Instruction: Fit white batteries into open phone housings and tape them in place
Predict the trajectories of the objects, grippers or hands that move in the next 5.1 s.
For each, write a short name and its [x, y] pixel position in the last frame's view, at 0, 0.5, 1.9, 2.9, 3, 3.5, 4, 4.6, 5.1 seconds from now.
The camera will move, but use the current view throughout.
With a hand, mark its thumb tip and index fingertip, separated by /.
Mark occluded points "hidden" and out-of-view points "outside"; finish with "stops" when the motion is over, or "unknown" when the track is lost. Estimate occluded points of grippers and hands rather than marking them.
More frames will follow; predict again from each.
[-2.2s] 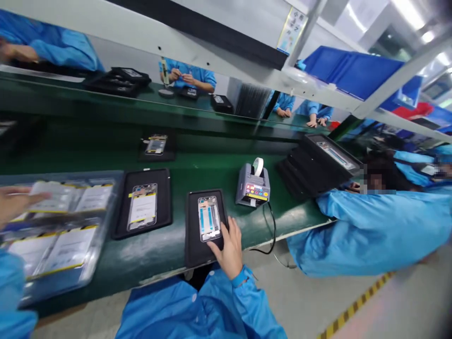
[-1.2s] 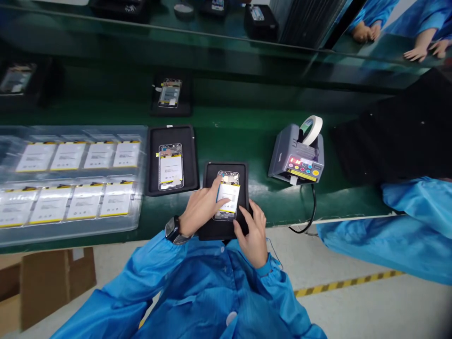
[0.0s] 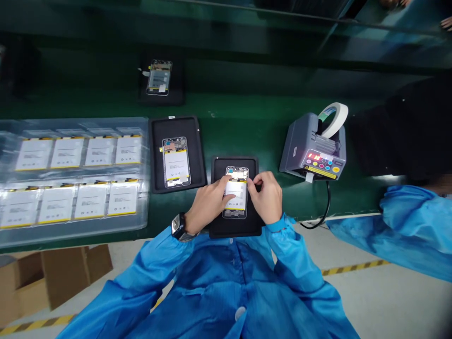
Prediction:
piece of white tape: [309, 177] [309, 177] [309, 177] [311, 177] [312, 178] [308, 184] [239, 210] stops
left hand: [230, 195]/[230, 178] [236, 182]/[232, 159] [237, 177]/[232, 167] [237, 174]/[232, 167] [237, 174]/[232, 167] [238, 175]/[233, 167] [229, 195]/[229, 176] [229, 197]/[230, 180] [229, 197]/[231, 181]
right hand: [249, 181]/[252, 184] [241, 181]/[246, 184] [238, 181]/[245, 182] [310, 174]/[314, 184] [311, 174]/[315, 185] [308, 183]/[311, 190] [243, 208]/[242, 211] stops

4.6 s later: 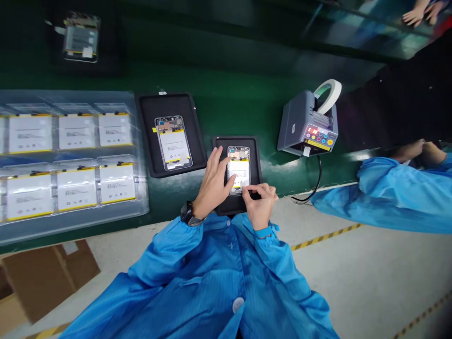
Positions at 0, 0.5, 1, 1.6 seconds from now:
left hand: [233, 175]/[233, 159] [233, 176]/[234, 160] [234, 176]/[234, 160] [243, 183]/[232, 154]
right hand: [244, 186]/[244, 190] [244, 187]/[244, 190] [249, 186]/[253, 189] [257, 184]/[260, 175]

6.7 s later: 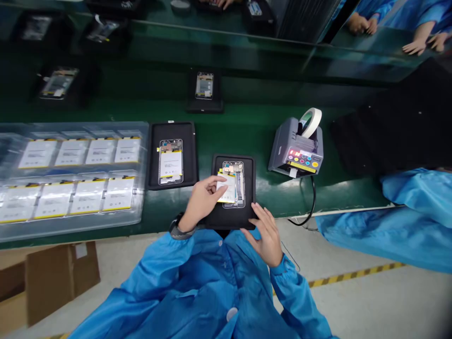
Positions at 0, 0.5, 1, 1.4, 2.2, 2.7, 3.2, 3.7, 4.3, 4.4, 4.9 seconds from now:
piece of white tape: [293, 172] [293, 172] [293, 172] [293, 172] [293, 172] [293, 172] [293, 172] [293, 172] [293, 172] [294, 173] [275, 188]
left hand: [228, 187]/[225, 183] [233, 188]/[234, 183] [232, 188]/[230, 176] [230, 186]/[230, 177] [230, 182]/[229, 168] [233, 173]/[227, 154] [231, 175]/[228, 155] [235, 171]/[228, 154] [236, 187]/[229, 156] stops
right hand: [245, 228]/[246, 222] [247, 230]/[246, 225] [253, 203]/[253, 207] [234, 173]/[244, 175] [233, 176]/[242, 175] [235, 176]/[242, 173] [234, 177]/[241, 174] [264, 177]/[271, 185] [294, 169]/[297, 180] [294, 169]/[297, 179] [276, 187]/[276, 191]

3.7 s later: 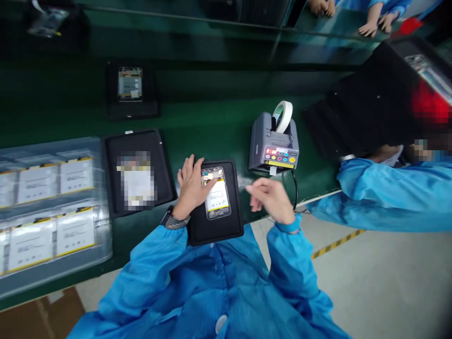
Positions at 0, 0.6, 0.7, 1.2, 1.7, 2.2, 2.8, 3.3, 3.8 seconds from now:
piece of white tape: [273, 170] [273, 170] [273, 171] [257, 189] [224, 208] stops
left hand: [214, 177]/[204, 159] [218, 193]/[206, 162] [218, 193]/[206, 162] [219, 194]/[206, 162] [220, 196]/[208, 161] [221, 195]/[209, 161] [221, 195]/[208, 160] [221, 194]/[208, 160] [228, 234]/[226, 208]
right hand: [244, 182]/[252, 187] [273, 167]/[278, 177] [273, 167]/[278, 176] [258, 189]/[259, 192] [227, 207]/[227, 210] [226, 207]/[227, 210] [225, 206]/[235, 201] [224, 199]/[241, 179] [256, 208]/[255, 199]

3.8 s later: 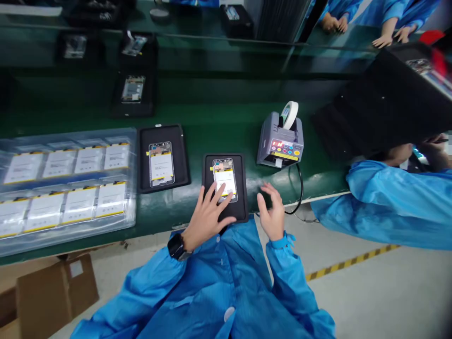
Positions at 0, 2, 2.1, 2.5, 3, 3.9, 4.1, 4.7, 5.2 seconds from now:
black tray with phone housing: [225, 186] [175, 95] stops
black tray with phone housing: hidden hidden [245, 189] [235, 188] stops
white battery: hidden outside outside [19, 172] [70, 163] [230, 192] stops
left hand: [233, 221]/[233, 196] [17, 160]/[12, 172] [27, 156]/[31, 163] unknown

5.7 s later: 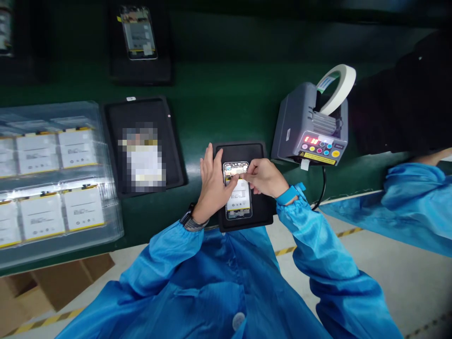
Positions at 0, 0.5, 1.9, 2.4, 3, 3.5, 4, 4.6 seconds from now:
right hand: [241, 176]/[249, 177] [238, 177]/[248, 177] [242, 175]/[249, 176] [242, 175]/[249, 177] [240, 188]/[250, 182] [240, 188]/[249, 181] [242, 175]/[252, 179] [240, 174]/[249, 177]

